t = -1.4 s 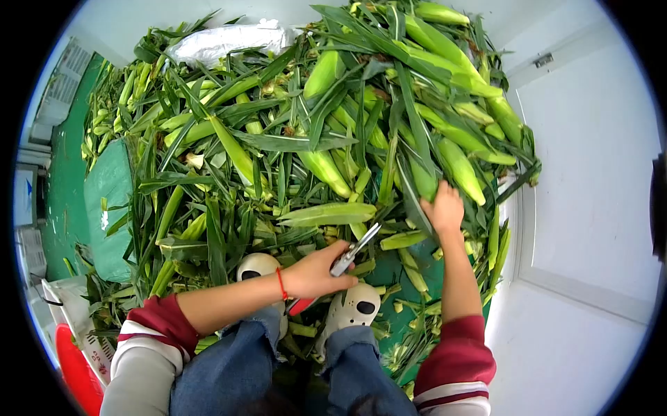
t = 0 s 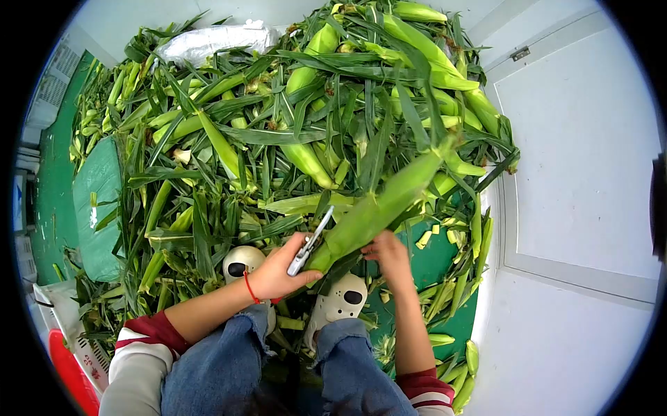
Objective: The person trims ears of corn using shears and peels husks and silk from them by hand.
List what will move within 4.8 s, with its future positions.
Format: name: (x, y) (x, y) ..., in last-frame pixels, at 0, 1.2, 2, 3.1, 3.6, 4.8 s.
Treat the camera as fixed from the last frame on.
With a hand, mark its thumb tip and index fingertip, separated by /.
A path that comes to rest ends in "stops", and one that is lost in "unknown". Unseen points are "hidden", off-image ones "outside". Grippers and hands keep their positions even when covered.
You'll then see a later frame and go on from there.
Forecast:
red-handled pruning shears: (301, 257) (296, 244) (285, 239) hidden hidden hidden
ear of corn with long leaves: (381, 208) (412, 231) (396, 227) (384, 180) (339, 198) (350, 224)
left hand: (320, 274)/(313, 238) (314, 263)/(306, 228) (306, 246)/(305, 231) (361, 189)/(347, 175) (340, 158)/(339, 166) (311, 182)/(328, 166)
right hand: (376, 230)/(365, 232) (491, 218)/(470, 202) (477, 212)/(456, 201) (369, 202)/(381, 186) (370, 182)/(377, 167) (405, 178)/(398, 162)

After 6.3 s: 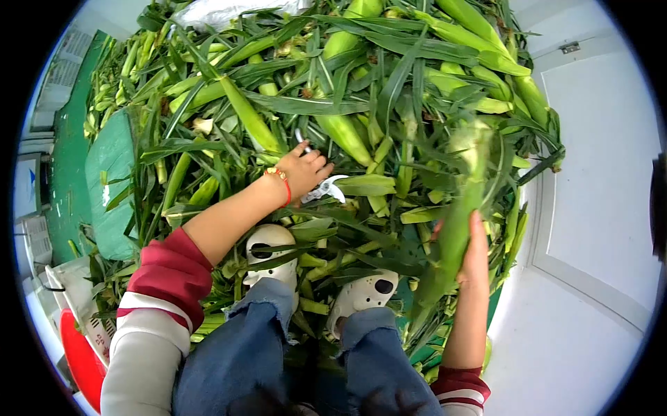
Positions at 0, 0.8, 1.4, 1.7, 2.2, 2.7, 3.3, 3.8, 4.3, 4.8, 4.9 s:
red-handled pruning shears: (323, 188) (347, 252) (358, 272) (367, 266) (355, 267) (349, 269) (364, 259) (350, 229) (337, 219) (270, 186) (273, 175)
ear of corn with long leaves: (454, 234) (393, 229) (478, 226) (441, 230) (438, 228) (420, 247) (422, 214) (400, 225) (388, 220) (436, 234) (433, 234)
left hand: (295, 205)/(331, 166) (341, 272)/(361, 224) (362, 303)/(383, 258) (377, 286)/(384, 254) (364, 281)/(370, 265) (367, 285)/(371, 257) (369, 275)/(382, 219) (353, 245)/(361, 180) (326, 234)/(338, 185) (269, 208)/(262, 170) (292, 206)/(280, 186)
right hand: (477, 208)/(448, 216) (393, 257)/(413, 249) (551, 231)/(536, 212) (521, 241)/(502, 221) (515, 231)/(489, 212) (476, 208)/(430, 190) (430, 222)/(429, 196) (407, 230)/(400, 217) (386, 249)/(415, 219) (469, 221)/(428, 206) (471, 217)/(424, 197)

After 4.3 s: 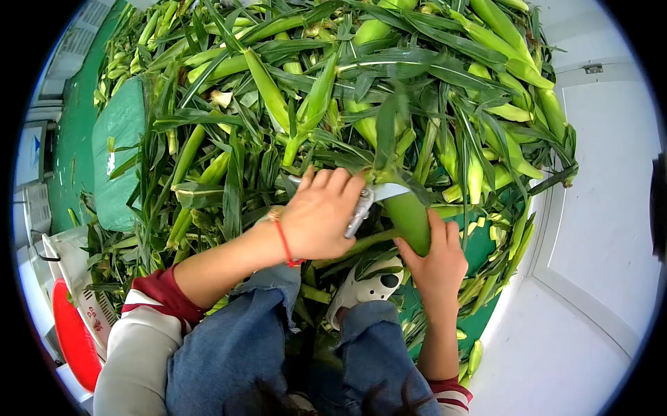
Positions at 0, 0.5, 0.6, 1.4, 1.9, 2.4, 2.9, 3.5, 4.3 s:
red-handled pruning shears: (360, 206) (288, 166) (295, 155) (291, 157) (291, 157) (291, 157) (291, 157) (291, 157) (283, 149)
ear of corn with long leaves: (406, 213) (452, 232) (450, 233) (398, 221) (423, 204) (411, 232) (398, 220) (416, 237) (442, 340)
left hand: (343, 221)/(362, 171) (284, 188)/(281, 149) (310, 188)/(299, 167) (392, 208)/(382, 195) (383, 176)/(390, 191) (389, 263)/(381, 251) (410, 232)/(395, 237) (359, 157)/(380, 176) (290, 190)/(301, 136)
right hand: (402, 242)/(434, 215) (487, 223)/(447, 204) (488, 219)/(445, 194) (396, 246)/(403, 207) (473, 189)/(440, 162) (433, 202)/(423, 205) (470, 208)/(444, 219) (438, 244)/(416, 173) (432, 352)/(448, 344)

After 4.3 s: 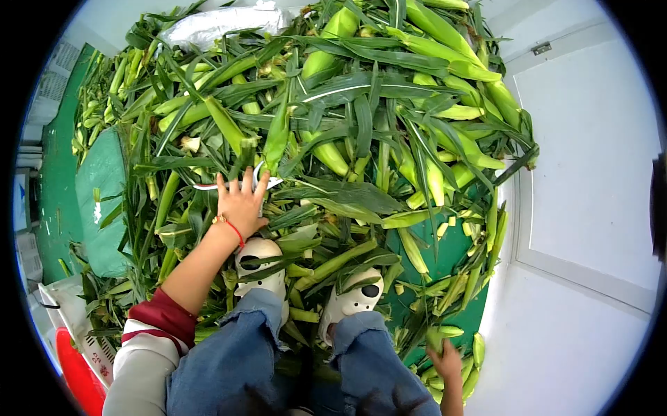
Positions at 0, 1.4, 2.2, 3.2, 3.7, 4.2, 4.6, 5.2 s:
red-handled pruning shears: (250, 185) (331, 234) (292, 207) (313, 258) (343, 264) (361, 250) (302, 236) (297, 240)
slender ear of corn: (432, 177) (429, 245) (328, 181) (431, 221) (430, 231) (406, 220) (395, 215) (405, 240)
left hand: (263, 221)/(266, 171) (356, 260)/(348, 213) (335, 215)/(308, 185) (330, 262)/(333, 239) (357, 277)/(361, 254) (367, 271)/(373, 205) (302, 253)/(318, 201) (303, 263)/(320, 226)
right hand: (428, 351)/(443, 341) (450, 289)/(422, 286) (338, 274)/(360, 241) (452, 219)/(457, 212) (450, 236)/(453, 219) (425, 212)/(413, 198) (399, 248)/(418, 220) (428, 229)/(409, 222)

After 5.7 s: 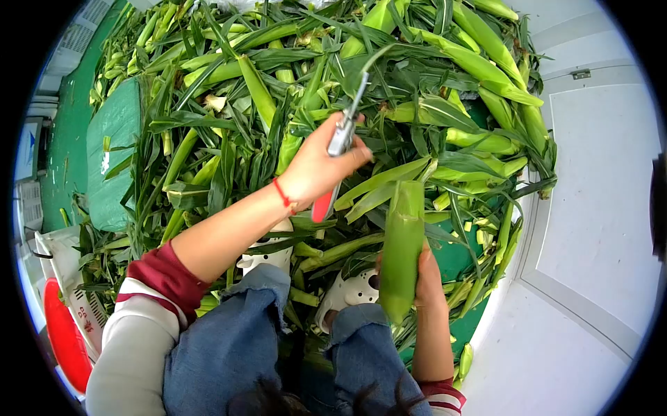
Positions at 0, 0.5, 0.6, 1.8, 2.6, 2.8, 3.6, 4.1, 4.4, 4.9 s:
red-handled pruning shears: (340, 142) (352, 175) (350, 175) (319, 217) hidden hidden hidden (158, 219) (306, 214) (205, 96)
slender ear of corn: (401, 248) (389, 225) (386, 218) hidden hidden hidden hidden hidden hidden hidden
left hand: (365, 155)/(362, 123) (369, 199)/(378, 166) (370, 198)/(378, 165) (303, 224)/(318, 208) (195, 113)/(201, 90) (169, 98)/(170, 79) (103, 175)/(96, 157) (168, 242)/(176, 199) (295, 227)/(321, 201) (206, 113)/(204, 86)
right hand: (418, 247)/(393, 235) (373, 249)/(413, 219) (369, 243)/(404, 209) (428, 373)/(431, 378) (408, 299)/(412, 290) (384, 359)/(390, 353) (433, 357)/(435, 356) (410, 296)/(424, 288) (428, 286)/(433, 288) (368, 160)/(379, 145)

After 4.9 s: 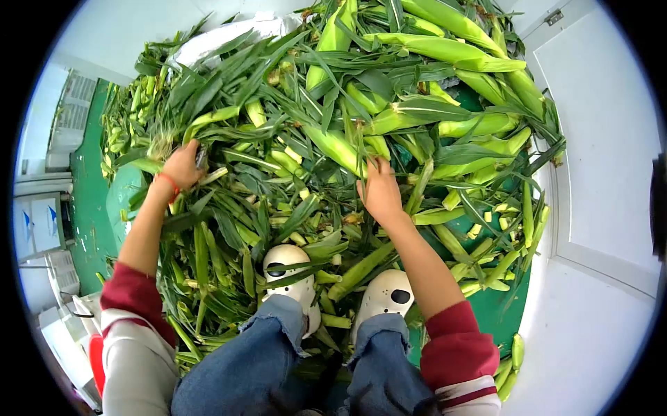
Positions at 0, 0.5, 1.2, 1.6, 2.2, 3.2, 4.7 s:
red-handled pruning shears: (199, 157) (273, 208) (359, 227) (363, 255) (357, 275) (339, 233) (331, 222)
plump ear of corn: (337, 150) (318, 178) (422, 191) (444, 219) (468, 223) (417, 231) (412, 235)
left hand: (204, 172)/(196, 149) (293, 205)/(287, 190) (386, 250)/(370, 196) (368, 272)/(366, 238) (368, 287)/(377, 258) (361, 244)/(341, 199) (330, 240)/(335, 209)
right hand: (364, 179)/(371, 161) (354, 209)/(347, 208) (403, 223)/(416, 198) (446, 222)/(454, 203) (488, 223)/(483, 206) (457, 229)/(435, 211) (416, 241)/(428, 218)

